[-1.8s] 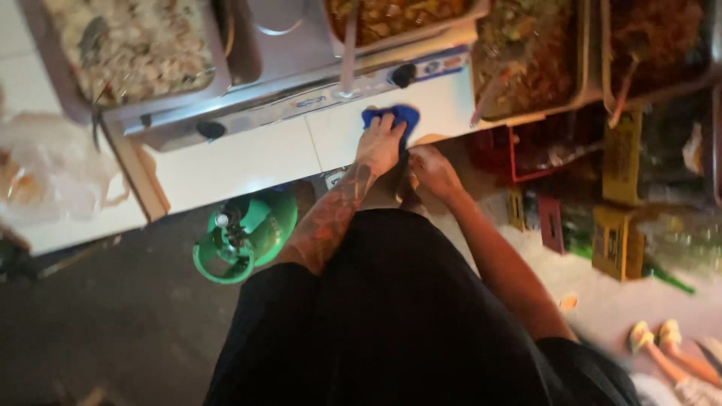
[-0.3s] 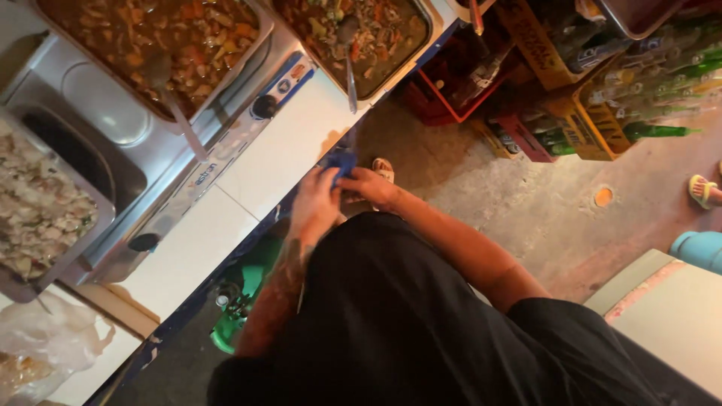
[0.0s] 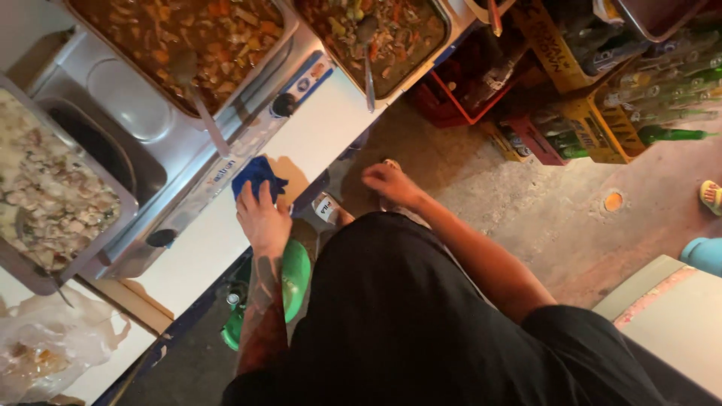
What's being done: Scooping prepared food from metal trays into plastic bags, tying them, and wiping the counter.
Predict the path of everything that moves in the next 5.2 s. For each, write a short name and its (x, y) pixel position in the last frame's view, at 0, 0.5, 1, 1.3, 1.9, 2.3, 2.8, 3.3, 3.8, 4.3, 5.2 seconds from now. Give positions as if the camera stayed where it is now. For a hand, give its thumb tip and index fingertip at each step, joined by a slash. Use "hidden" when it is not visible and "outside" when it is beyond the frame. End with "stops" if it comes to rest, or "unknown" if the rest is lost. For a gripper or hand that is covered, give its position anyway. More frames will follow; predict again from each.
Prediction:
blue cloth: (258, 178) (286, 167) (440, 96) (429, 71) (426, 84) (424, 86) (434, 69) (436, 55) (421, 67) (421, 92) (368, 132)
left hand: (282, 200)/(269, 183) (287, 178)/(283, 166) (389, 142)/(379, 125) (344, 172)/(337, 162) (327, 181)/(320, 172) (324, 183)/(316, 175) (327, 185)/(318, 178) (322, 190)/(315, 182) (318, 191)/(312, 183) (322, 187)/(312, 179) (369, 135)/(361, 114)
right hand: (362, 179)/(363, 173) (392, 166)/(390, 159) (438, 91)/(439, 93) (429, 73)/(429, 57) (432, 77)/(428, 55) (430, 79)/(427, 64) (437, 71)/(435, 55) (445, 63)/(439, 52) (434, 62)/(435, 65) (432, 76)/(420, 65) (380, 119)/(377, 117)

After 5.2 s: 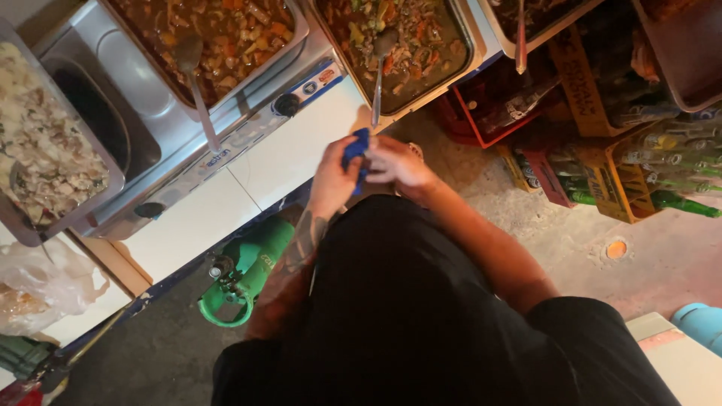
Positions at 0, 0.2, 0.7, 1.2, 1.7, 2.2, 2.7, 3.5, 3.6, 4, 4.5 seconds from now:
blue cloth: (357, 153) (331, 161) (337, 158) (373, 123) (363, 98) (362, 31) (315, 141) (247, 189) (258, 187) (306, 141) (307, 147)
metal tray of meat and vegetable stew: (395, 47) (395, 47) (395, 47) (408, 49) (410, 41) (407, 40) (402, 31) stops
left hand: (356, 159)/(352, 136) (338, 158)/(327, 143) (336, 152)/(328, 146) (375, 125)/(368, 111) (365, 97)/(356, 89) (365, 39)/(355, 32) (331, 150)/(316, 141) (271, 198)/(248, 187) (281, 201)/(259, 185) (310, 173)/(296, 155) (241, 189)/(230, 177)
right hand: (371, 144)/(371, 139) (430, 102)/(427, 106) (439, 77)/(448, 86) (456, 93)/(455, 103) (457, 94)/(454, 109) (451, 95)/(445, 109) (444, 91)/(439, 113) (336, 177)/(337, 170) (324, 181)/(323, 170) (332, 178)/(302, 157) (309, 160)/(310, 130)

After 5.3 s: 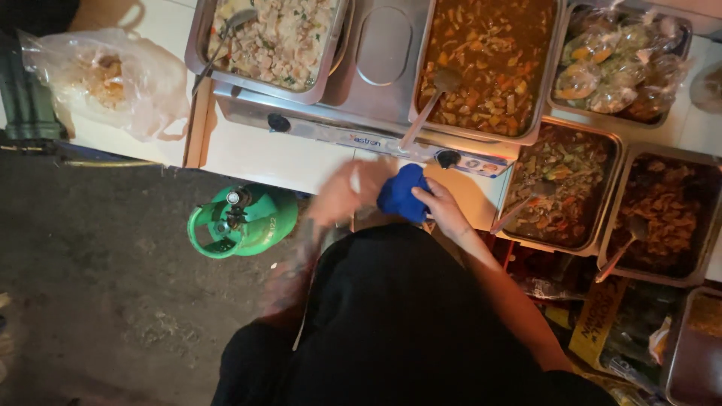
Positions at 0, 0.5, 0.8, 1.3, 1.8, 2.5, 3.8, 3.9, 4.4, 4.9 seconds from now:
blue cloth: (403, 193) (394, 185) (405, 186) (415, 186) (415, 187) (386, 189) (268, 118) (271, 122) (330, 151) (283, 142)
metal serving spoon: (220, 47) (222, 43) (231, 26) outside (271, 2) (258, 52) (239, 60) stops
left hand: (372, 186)/(366, 162) (209, 82)/(195, 67) (211, 48)/(207, 41) outside (235, 33)/(236, 20) (228, 81)/(231, 69) (254, 128)/(247, 93) (247, 130)/(248, 107) (281, 158)/(286, 114) (266, 141)/(282, 125)
right hand: (408, 190)/(408, 184) (385, 199)/(398, 184) (404, 193)/(415, 186) (400, 186)/(438, 173) (404, 182)/(435, 175) (386, 193)/(399, 188) (298, 109)/(298, 108) (309, 110)/(309, 103) (353, 130)/(351, 125) (312, 167)/(310, 164)

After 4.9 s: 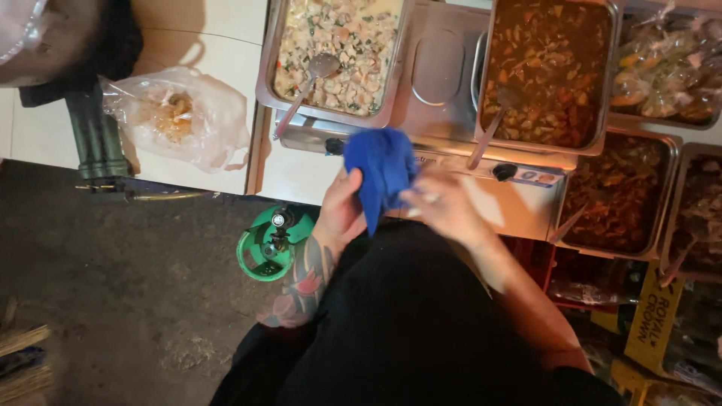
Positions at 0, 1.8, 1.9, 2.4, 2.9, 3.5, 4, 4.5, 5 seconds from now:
blue cloth: (379, 169) outside outside outside outside outside outside outside outside
left hand: (363, 170)/(376, 153) outside outside outside outside outside outside outside (333, 0)/outside
right hand: (405, 192)/(403, 189) (459, 250)/(456, 249) (459, 249)/(456, 248) (460, 257)/(456, 256) (457, 257)/(453, 256) (457, 262)/(453, 261) (455, 262)/(451, 260) stops

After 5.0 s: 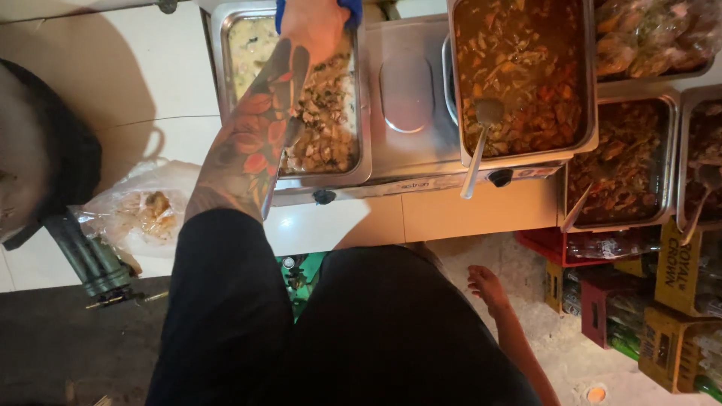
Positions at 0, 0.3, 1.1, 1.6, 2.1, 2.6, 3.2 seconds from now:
blue cloth: (336, 12) (346, 19) (165, 49) (214, 109) (225, 119) (329, 237) (436, 218)
left hand: (285, 60)/(293, 49) (313, 63)/(336, 46) (173, 35)/(147, 36) (218, 114)/(203, 109) (229, 127)/(224, 123) (339, 243)/(326, 221) (435, 224)/(432, 213)
right hand: (471, 270)/(467, 268) (473, 268)/(469, 268) (476, 278)/(472, 273) (475, 271)/(471, 269) (468, 260)/(466, 262) (452, 243)/(449, 233) (452, 229)/(446, 206)

